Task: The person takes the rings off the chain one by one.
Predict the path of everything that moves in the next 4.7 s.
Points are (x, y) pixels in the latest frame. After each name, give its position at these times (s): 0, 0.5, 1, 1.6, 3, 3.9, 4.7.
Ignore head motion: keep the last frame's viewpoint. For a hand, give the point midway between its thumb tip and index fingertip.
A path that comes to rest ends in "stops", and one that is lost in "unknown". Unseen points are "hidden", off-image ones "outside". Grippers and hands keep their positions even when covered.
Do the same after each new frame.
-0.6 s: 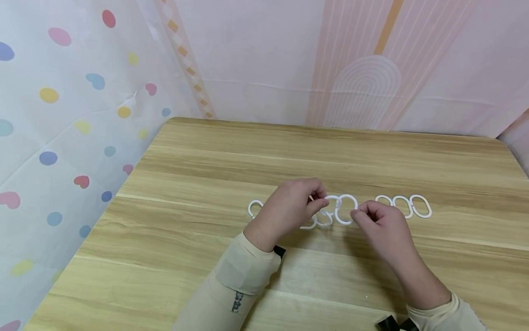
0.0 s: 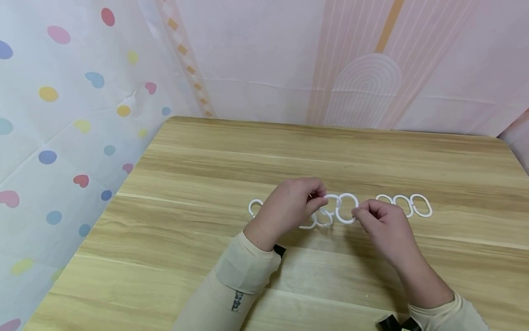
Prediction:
white plastic ring: (347, 208) (350, 208) (350, 207) (352, 207) (359, 212) (362, 209) (365, 207)
right hand: (341, 212) (344, 211) (344, 210) (343, 210) (346, 214) (353, 213) (358, 214)

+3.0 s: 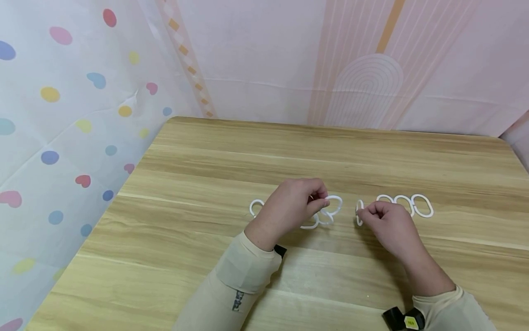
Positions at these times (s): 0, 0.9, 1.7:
right hand: (347, 214) (354, 213) (359, 214)

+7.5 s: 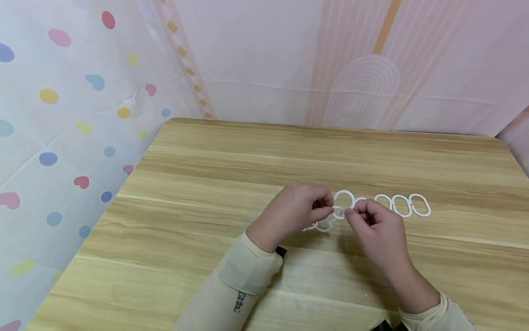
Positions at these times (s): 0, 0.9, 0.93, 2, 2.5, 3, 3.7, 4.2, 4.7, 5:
white plastic ring: (343, 204) (342, 210) (342, 210) (345, 212) (346, 212) (348, 211) (348, 211) (349, 211) (350, 210) (353, 209)
right hand: (336, 213) (336, 214) (336, 215) (341, 215) (342, 215) (342, 215) (342, 213) (343, 213) stops

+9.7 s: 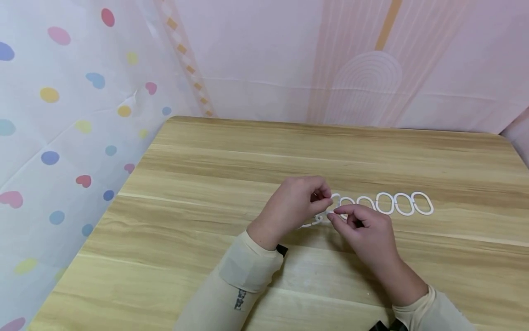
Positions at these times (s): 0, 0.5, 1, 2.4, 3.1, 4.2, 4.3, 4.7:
chain of white plastic rings: (319, 217) (318, 218) (319, 219) (314, 222) (321, 241) (330, 238) (330, 237) (326, 234)
white plastic ring: (332, 203) (331, 203) (333, 204) (337, 204) (344, 210) (349, 208) stops
left hand: (315, 201) (318, 203) (321, 205) (315, 197) (321, 205) (325, 216) (325, 214) (322, 207)
right hand: (320, 216) (316, 216) (317, 215) (330, 208) (332, 206) (333, 203) stops

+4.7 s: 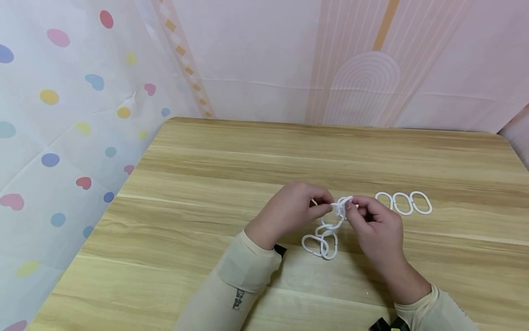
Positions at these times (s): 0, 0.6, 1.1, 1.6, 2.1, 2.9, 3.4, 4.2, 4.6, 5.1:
chain of white plastic rings: (325, 234) (322, 227) (318, 222) (318, 218) stops
white plastic ring: (344, 206) (341, 204) (338, 203) (338, 202) (338, 202) (337, 203) (336, 203) stops
left hand: (320, 208) (314, 198) (310, 190) (307, 186) (307, 187) (306, 187) (305, 188) stops
right hand: (334, 204) (333, 205) (332, 207) (331, 208) (331, 208) (330, 208) (330, 209) (329, 209) (327, 211) (326, 212)

